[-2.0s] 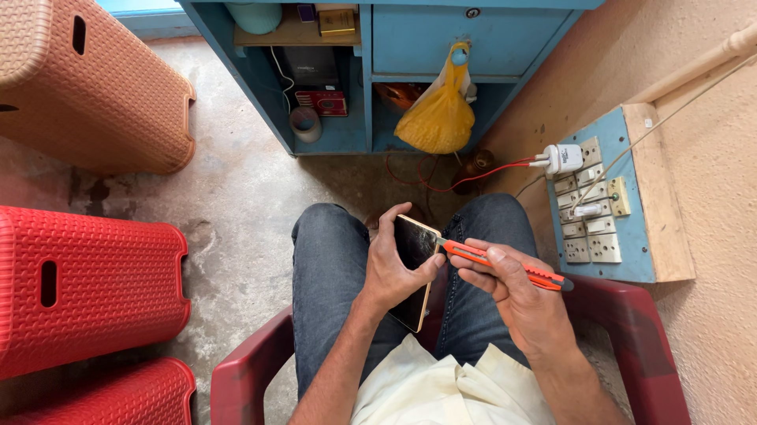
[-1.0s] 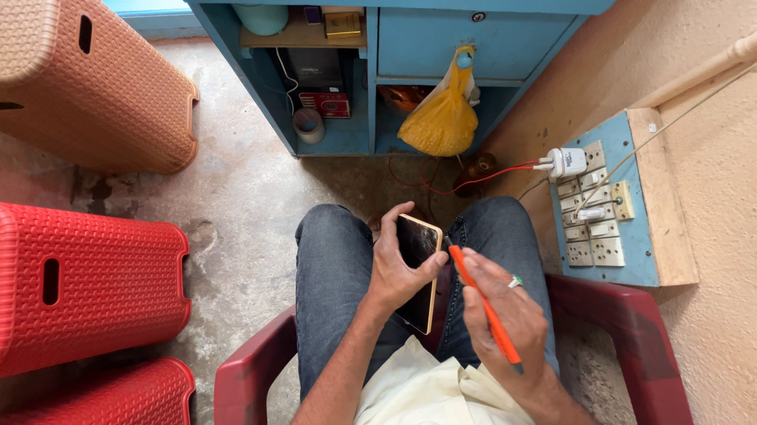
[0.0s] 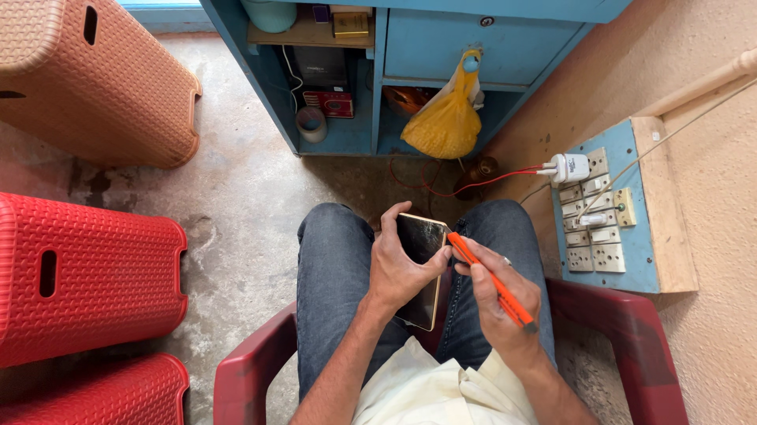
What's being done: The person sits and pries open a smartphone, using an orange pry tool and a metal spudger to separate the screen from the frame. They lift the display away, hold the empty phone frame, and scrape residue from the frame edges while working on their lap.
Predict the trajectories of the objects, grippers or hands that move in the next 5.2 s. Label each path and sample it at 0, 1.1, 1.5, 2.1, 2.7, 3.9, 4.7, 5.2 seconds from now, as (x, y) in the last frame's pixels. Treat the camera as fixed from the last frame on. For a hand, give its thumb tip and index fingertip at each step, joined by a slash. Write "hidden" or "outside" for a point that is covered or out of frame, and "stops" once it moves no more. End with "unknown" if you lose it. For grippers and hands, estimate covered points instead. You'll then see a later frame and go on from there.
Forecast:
gold-framed smartphone with cracked screen: (422, 267) (416, 246) (412, 230) (422, 222) (429, 221) (413, 201) (414, 165) (421, 183)
orange pry knife: (488, 280) (471, 261) (481, 234) (484, 228) (484, 237) (623, 14) outside outside
left hand: (448, 252)/(408, 202) (440, 235)/(404, 187) (433, 224)/(400, 176) (441, 221)/(414, 172) (448, 219)/(420, 171) (415, 170)/(403, 134) (435, 156)/(413, 123) (437, 162)/(415, 128)
right hand: (474, 266)/(469, 239) (455, 257)/(446, 230) (471, 226)/(456, 208) (467, 229)/(456, 208) (467, 236)/(457, 210) (613, 18)/(598, 17) outside outside

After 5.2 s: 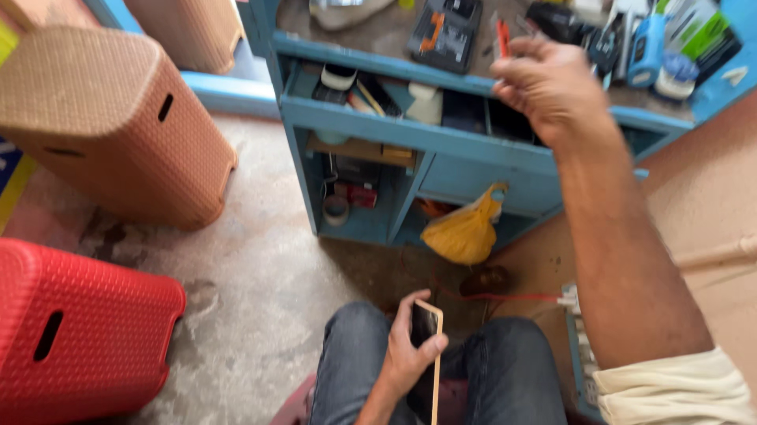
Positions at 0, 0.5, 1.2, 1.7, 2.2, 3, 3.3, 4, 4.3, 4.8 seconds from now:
gold-framed smartphone with cracked screen: (428, 352) (435, 361) (438, 357) (440, 362) (437, 362) (436, 359) (433, 361) stops
metal spudger: hidden (536, 334) (523, 371) (519, 323) (521, 324) (521, 340) (496, 382) (520, 353) (514, 366) (508, 386)
left hand: (446, 338)/(427, 291) (460, 351)/(424, 295) (462, 347)/(417, 295) (459, 358)/(425, 300) (457, 359)/(423, 300) (456, 358)/(421, 298) (459, 355)/(424, 296) (453, 361)/(424, 301) stops
right hand: (492, 57)/(503, 34) (489, 333)/(488, 325) (475, 348)/(475, 335) (485, 334)/(477, 331) (481, 336)/(472, 333) (478, 339)/(476, 335) (463, 358)/(465, 352) (474, 348)/(467, 345) (463, 359)/(463, 354) (456, 369)/(461, 361)

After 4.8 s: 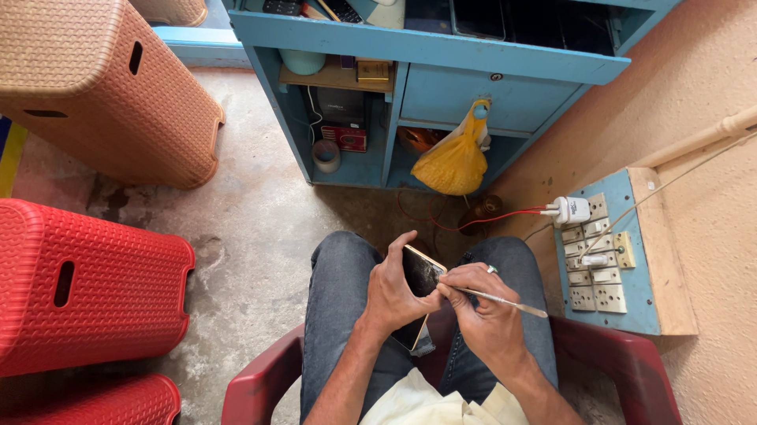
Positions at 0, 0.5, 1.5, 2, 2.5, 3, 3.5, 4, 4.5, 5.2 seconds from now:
gold-framed smartphone with cracked screen: (420, 288) (418, 290) (415, 306) (423, 290) (422, 290) (418, 288) (421, 289) (420, 293) (416, 292) (412, 288)
metal spudger: (492, 297) (500, 299) (495, 310) (507, 289) (493, 300) (500, 297) (497, 310) (496, 304) (465, 326) (487, 309)
left hand: (442, 289)/(411, 230) (440, 290)/(409, 230) (416, 256)/(420, 251) (439, 314)/(402, 239) (435, 313)/(405, 240) (434, 307)/(400, 236) (435, 312)/(404, 240) (435, 311)/(406, 241) (429, 310)/(406, 238) (430, 304)/(398, 235)
right hand: (441, 286)/(446, 279) (446, 290)/(447, 282) (443, 301)/(441, 298) (461, 282)/(451, 277) (448, 288)/(446, 282) (453, 285)/(446, 280) (453, 293)/(451, 288) (448, 296)/(442, 293) (429, 306)/(433, 295) (440, 298)/(436, 290)

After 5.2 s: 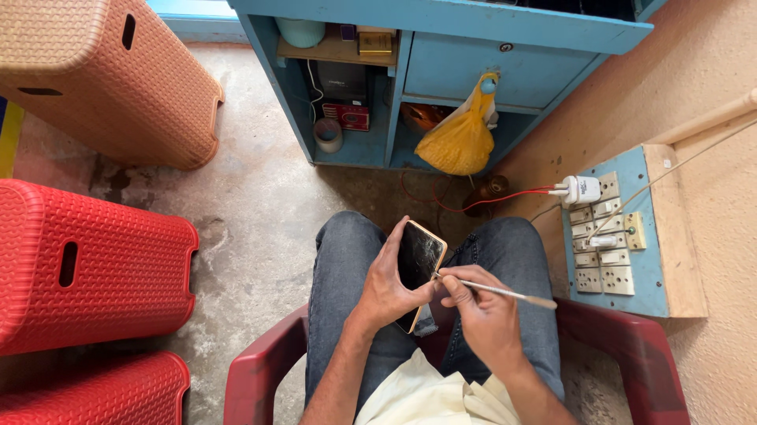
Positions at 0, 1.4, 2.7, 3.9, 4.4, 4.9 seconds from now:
gold-framed smartphone with cracked screen: (418, 269) (401, 268) stops
metal spudger: (494, 290) (500, 300) (483, 270) (449, 320) (464, 326) (440, 346)
left hand: (435, 285)/(403, 216) (417, 272)/(392, 215) (427, 283)/(392, 211) (428, 258)/(402, 227) (426, 255)/(400, 221) (429, 262)/(403, 224)
right hand: (447, 279)/(442, 271) (454, 290)/(448, 279) (436, 271)/(430, 271) (416, 297)/(419, 289) (429, 301)/(429, 293) (414, 312)/(414, 301)

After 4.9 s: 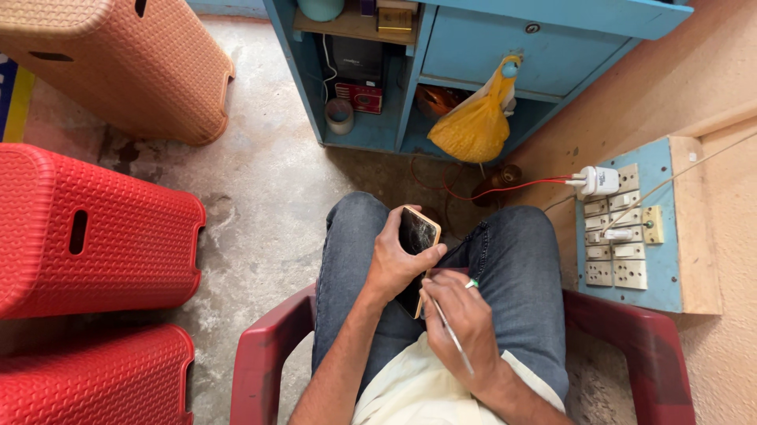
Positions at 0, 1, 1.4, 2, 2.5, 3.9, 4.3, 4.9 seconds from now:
metal spudger: (451, 331) (440, 339) (486, 306) (451, 340) (467, 322) (469, 342) (461, 347) (476, 335)
left hand: (442, 248)/(417, 209) (441, 247)/(415, 206) (440, 244)/(411, 203) (437, 244)/(412, 202) (439, 244)/(411, 202) (434, 237)/(403, 195) (438, 237)/(402, 193) (433, 233)/(398, 190)
right hand: (426, 296)/(426, 285) (423, 304)/(422, 288) (442, 294)/(438, 285) (425, 310)/(423, 297) (434, 303)/(432, 292) (434, 318)/(434, 307) (429, 320)/(429, 308) (439, 319)/(436, 307)

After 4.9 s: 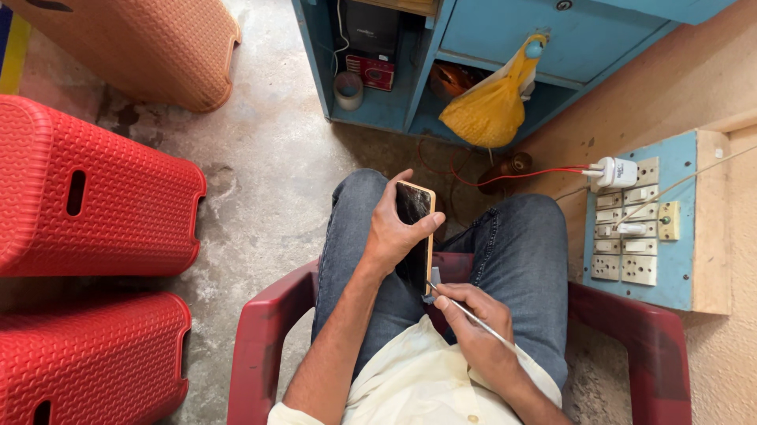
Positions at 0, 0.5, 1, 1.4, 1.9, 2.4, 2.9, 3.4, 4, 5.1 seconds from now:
gold-framed smartphone with cracked screen: (414, 236) (411, 234) (420, 233) (426, 236) (427, 238) (434, 238) (443, 249) (444, 251) (441, 251) (433, 250)
metal spudger: (478, 321) (429, 349) (477, 301) (487, 281) (511, 265) (513, 242) (533, 228) (531, 203) (539, 229) (506, 238)
left hand: (441, 217)/(408, 172) (438, 216)/(403, 171) (441, 240)/(411, 173) (437, 246)/(416, 176) (434, 243)/(416, 179) (443, 253)/(422, 179) (446, 268)/(441, 193) (440, 276)/(448, 206) (432, 278)/(447, 207) (427, 272)/(440, 203)
right hand: (442, 303)/(439, 292) (419, 315)/(416, 295) (437, 277)/(437, 266) (444, 260)/(442, 248) (469, 246)/(467, 233) (462, 232)/(461, 223) (479, 232)/(479, 225) (489, 223)/(486, 219) (486, 239)/(483, 233) (464, 238)/(466, 229)

